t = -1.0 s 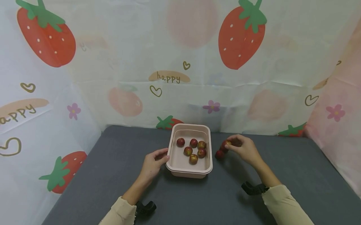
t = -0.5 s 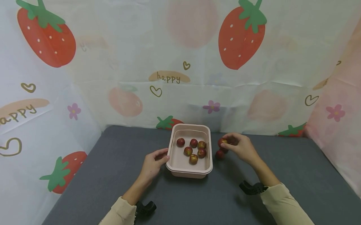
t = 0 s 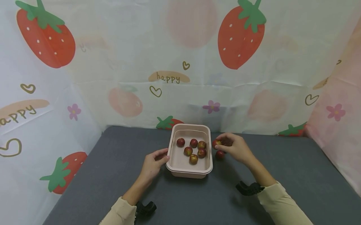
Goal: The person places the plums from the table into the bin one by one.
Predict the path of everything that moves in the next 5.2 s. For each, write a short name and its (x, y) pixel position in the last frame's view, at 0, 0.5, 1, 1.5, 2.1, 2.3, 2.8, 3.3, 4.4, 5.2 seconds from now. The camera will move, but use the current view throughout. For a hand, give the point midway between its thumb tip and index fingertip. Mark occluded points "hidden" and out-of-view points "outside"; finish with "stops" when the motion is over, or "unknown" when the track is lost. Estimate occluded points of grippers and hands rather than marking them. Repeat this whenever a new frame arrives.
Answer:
red-yellow plum: (217, 144) (209, 148) (205, 151) (203, 153) (201, 162) stops
right hand: (211, 141) (203, 145) (200, 148) (199, 150) (202, 144) (206, 141) (215, 143) (220, 142) stops

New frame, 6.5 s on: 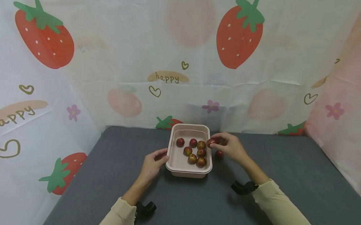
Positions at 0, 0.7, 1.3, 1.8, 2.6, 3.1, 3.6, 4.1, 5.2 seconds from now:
dark red plum: (212, 143) (203, 148) (194, 154) (185, 156) (181, 157) stops
right hand: (206, 140) (197, 146) (189, 151) (181, 152) (177, 153) (187, 141) (211, 139) (215, 146) (213, 151)

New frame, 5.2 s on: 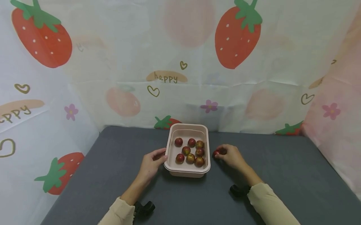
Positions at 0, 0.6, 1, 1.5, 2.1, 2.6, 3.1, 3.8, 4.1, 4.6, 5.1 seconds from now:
dark red plum: (217, 154) (217, 154) (217, 154) (217, 154) (217, 154) (217, 154) (217, 154) (217, 150) (216, 146) (211, 140) (202, 139)
right hand: (212, 150) (212, 150) (212, 150) (211, 150) (211, 150) (212, 150) (212, 150) (212, 147) (211, 143) (207, 138) (198, 136)

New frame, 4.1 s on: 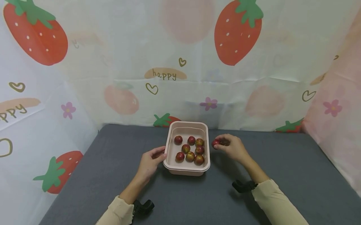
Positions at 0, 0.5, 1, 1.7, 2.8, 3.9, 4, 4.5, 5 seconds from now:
dark red plum: (216, 144) (211, 139) (201, 137) (190, 140) (182, 141) (177, 149) stops
right hand: (211, 141) (206, 136) (197, 134) (186, 136) (177, 139) (174, 139) (175, 139) (179, 137) unknown

